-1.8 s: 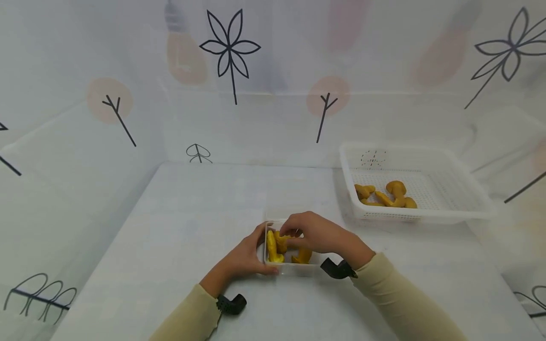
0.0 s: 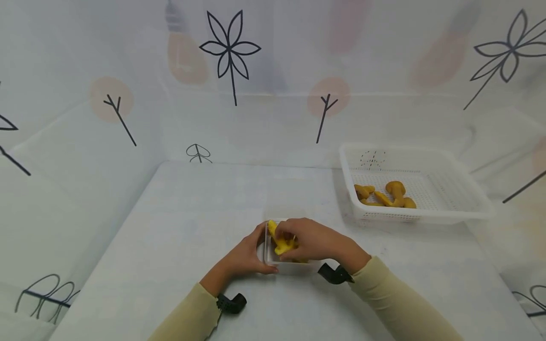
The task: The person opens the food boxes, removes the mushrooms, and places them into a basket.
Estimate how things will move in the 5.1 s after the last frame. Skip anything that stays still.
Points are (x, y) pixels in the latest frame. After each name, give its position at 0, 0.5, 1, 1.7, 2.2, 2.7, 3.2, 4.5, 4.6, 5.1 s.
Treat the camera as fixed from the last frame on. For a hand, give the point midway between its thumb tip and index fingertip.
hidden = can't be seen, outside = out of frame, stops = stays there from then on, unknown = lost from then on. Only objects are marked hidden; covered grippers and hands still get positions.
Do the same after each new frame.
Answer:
bright yellow mushroom: (279, 239) (281, 231) (304, 213) (334, 186) (352, 169) (368, 166) (375, 177) (376, 200) stops
right hand: (287, 252) (293, 241) (316, 224) (344, 194) (362, 175) (375, 170) (381, 179) (373, 186) (371, 187) (353, 192)

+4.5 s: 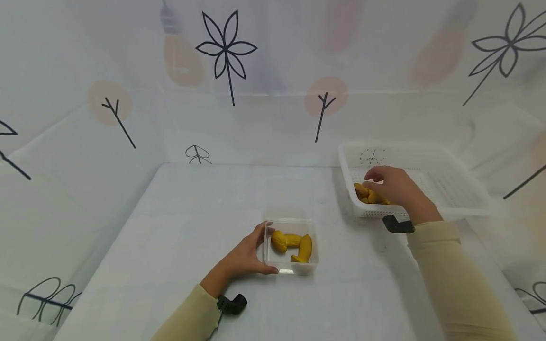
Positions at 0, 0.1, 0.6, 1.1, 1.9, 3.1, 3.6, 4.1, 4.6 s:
right hand: (372, 184) (370, 185) (351, 191) (328, 204) (297, 232) (282, 251) (281, 255) (279, 247) (285, 243)

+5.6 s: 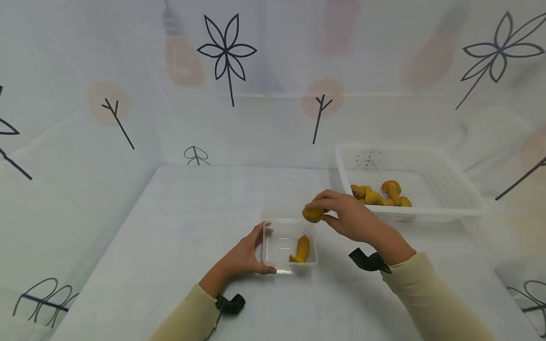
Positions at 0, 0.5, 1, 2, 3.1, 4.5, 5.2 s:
round-capped ochre mushroom: (314, 213) (334, 196) (352, 184) (383, 184) (385, 189) (387, 194) (387, 194)
right hand: (322, 215) (344, 199) (364, 188) (396, 185) (383, 188) (325, 218) (305, 237)

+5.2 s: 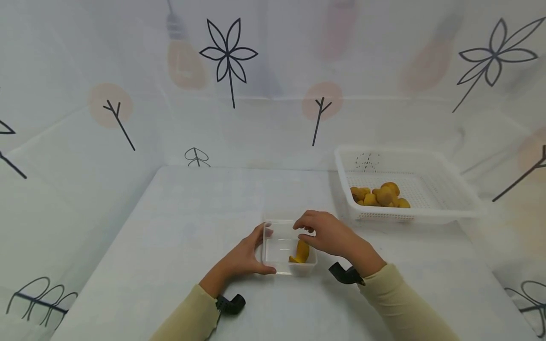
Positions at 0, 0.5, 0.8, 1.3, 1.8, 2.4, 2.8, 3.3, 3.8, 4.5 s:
long-stemmed yellow mushroom: (302, 251) (302, 251) (302, 251) (296, 256) (292, 250) (288, 242) (296, 230) (311, 215) (344, 187) (369, 183)
right hand: (304, 237) (297, 248) (296, 254) (298, 260) (297, 261) (302, 255) (310, 244) (327, 229) (363, 201) (381, 193)

